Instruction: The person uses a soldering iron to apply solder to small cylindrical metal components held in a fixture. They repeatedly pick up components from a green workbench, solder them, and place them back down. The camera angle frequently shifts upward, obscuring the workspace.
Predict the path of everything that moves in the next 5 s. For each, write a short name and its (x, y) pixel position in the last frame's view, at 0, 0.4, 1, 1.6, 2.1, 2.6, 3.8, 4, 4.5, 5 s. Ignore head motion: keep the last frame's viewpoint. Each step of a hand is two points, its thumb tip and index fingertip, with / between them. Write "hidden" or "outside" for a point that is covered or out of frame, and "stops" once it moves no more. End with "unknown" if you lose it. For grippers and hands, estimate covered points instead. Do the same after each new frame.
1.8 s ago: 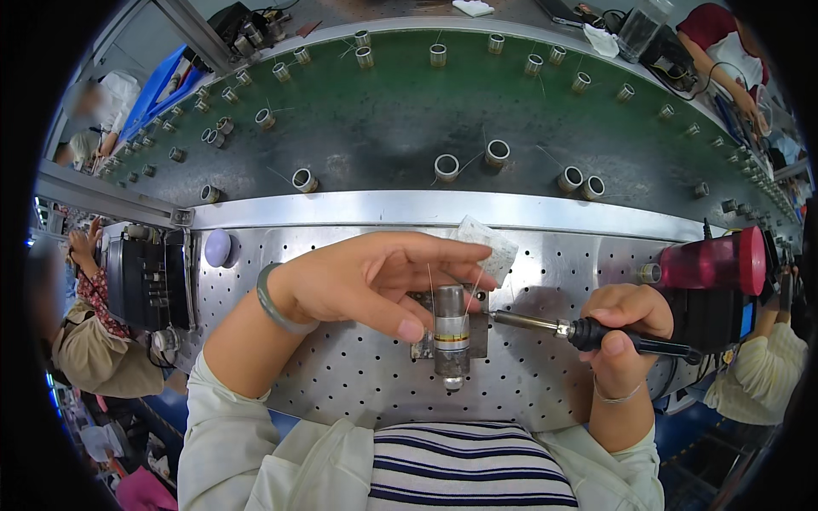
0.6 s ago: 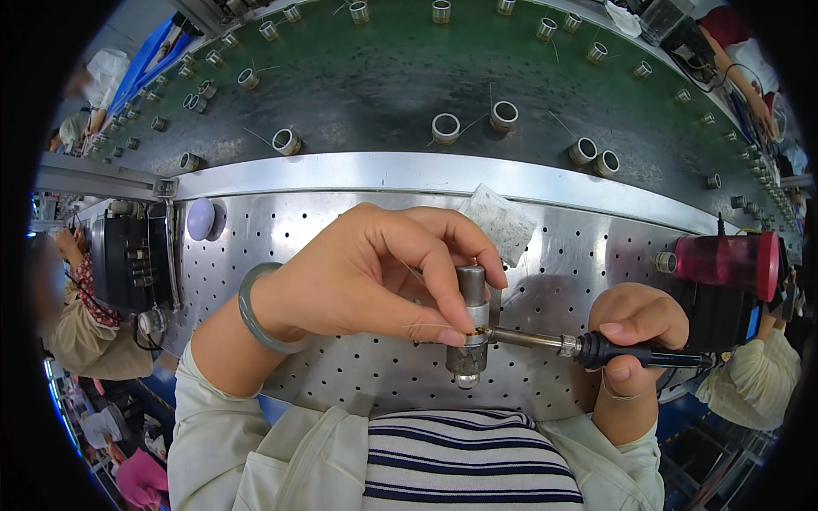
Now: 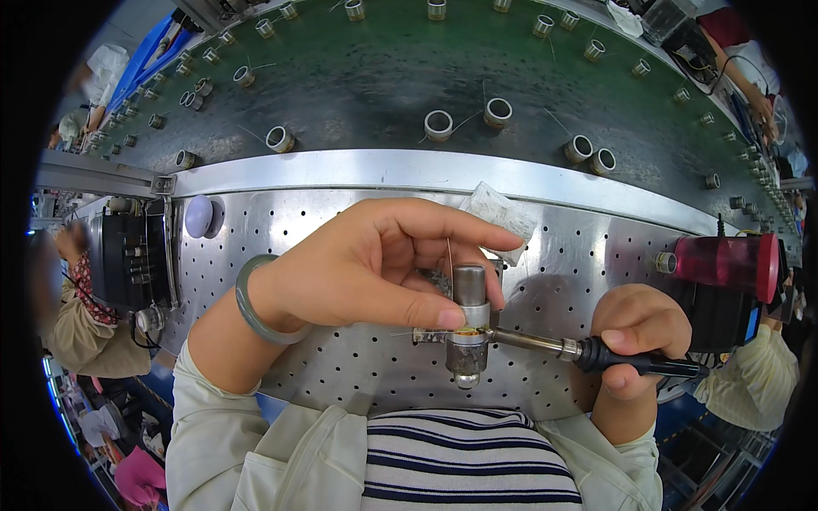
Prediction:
black-handled soldering iron: (593, 354) (597, 355) (597, 342) (596, 349) (599, 348) (598, 350) (623, 282) (614, 255) (617, 250) (611, 245)
small metal cylinder with wires: (470, 324) (469, 323) (470, 324) (468, 324) (468, 324) (470, 323) (217, 27) stops
left hand: (462, 325)/(512, 239) (468, 336)/(512, 230) (458, 331)/(500, 234) (458, 332)/(501, 236) (462, 328)/(500, 231) (467, 327)/(504, 229) (360, 115)/(351, 84) (403, 174)/(409, 190) (411, 188)/(391, 231) (406, 186)/(390, 231)
right hand: (589, 379)/(609, 340) (599, 375)/(615, 338) (603, 364)/(617, 322) (597, 370)/(615, 328) (605, 369)/(618, 327) (596, 369)/(614, 332) (644, 270)/(637, 278) (634, 237)/(634, 254) (628, 229)/(630, 246) (620, 229)/(621, 251)

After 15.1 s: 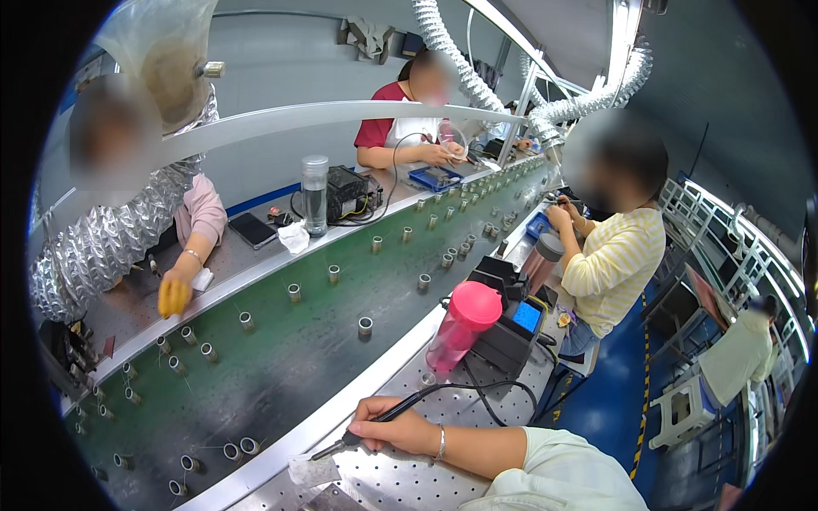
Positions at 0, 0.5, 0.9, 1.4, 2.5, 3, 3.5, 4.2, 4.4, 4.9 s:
black-handled soldering iron: (354, 436) (356, 435) (357, 438) (373, 431) (370, 428) (374, 423) (369, 425) (362, 431) stops
small metal cylinder with wires: (178, 488) (178, 488) (178, 488) (178, 488) (178, 488) (178, 488) (202, 489) (250, 485) (293, 499) outside
right hand: (352, 425)/(364, 431) (352, 424)/(363, 431) (354, 428)/(362, 433) (368, 424)/(376, 427) (370, 416)/(377, 421) (374, 412)/(380, 415) (368, 414)/(377, 419) (360, 421)/(368, 426) stops

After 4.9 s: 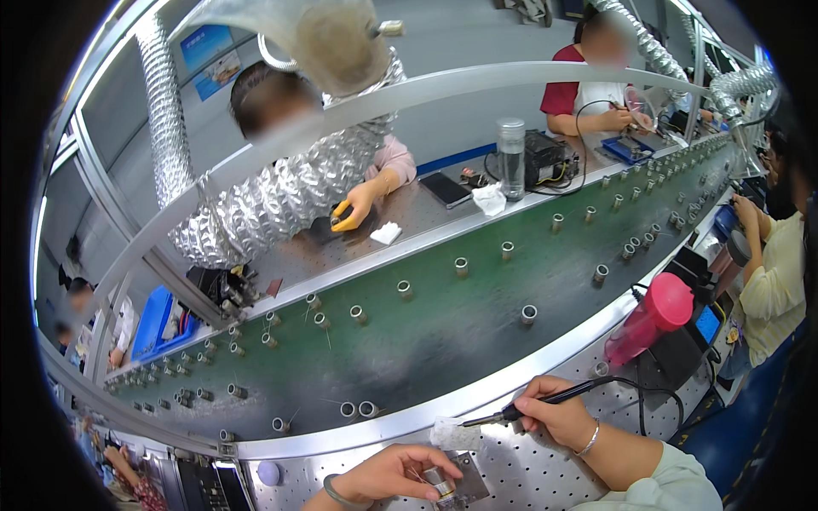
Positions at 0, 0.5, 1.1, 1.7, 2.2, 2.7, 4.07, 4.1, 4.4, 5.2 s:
left hand: (436, 495)/(456, 469) (403, 434)/(405, 446) (425, 432)/(411, 446) stops

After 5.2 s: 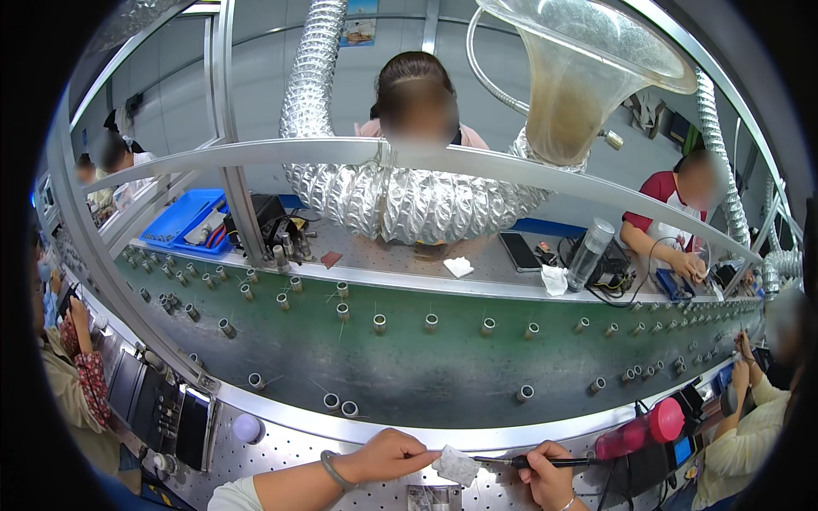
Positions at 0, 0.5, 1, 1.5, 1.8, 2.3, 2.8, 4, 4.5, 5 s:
small metal cylinder with wires: (350, 410) (350, 410) (350, 410) (350, 410) (338, 394) (415, 400) (403, 404) stops
left hand: (435, 457)/(406, 463) (435, 455)/(405, 462) (442, 452)/(410, 459) (320, 419)/(327, 398) (336, 411)/(342, 396) (419, 411)/(419, 398) (416, 419)/(420, 396) (418, 417)/(418, 399) stops

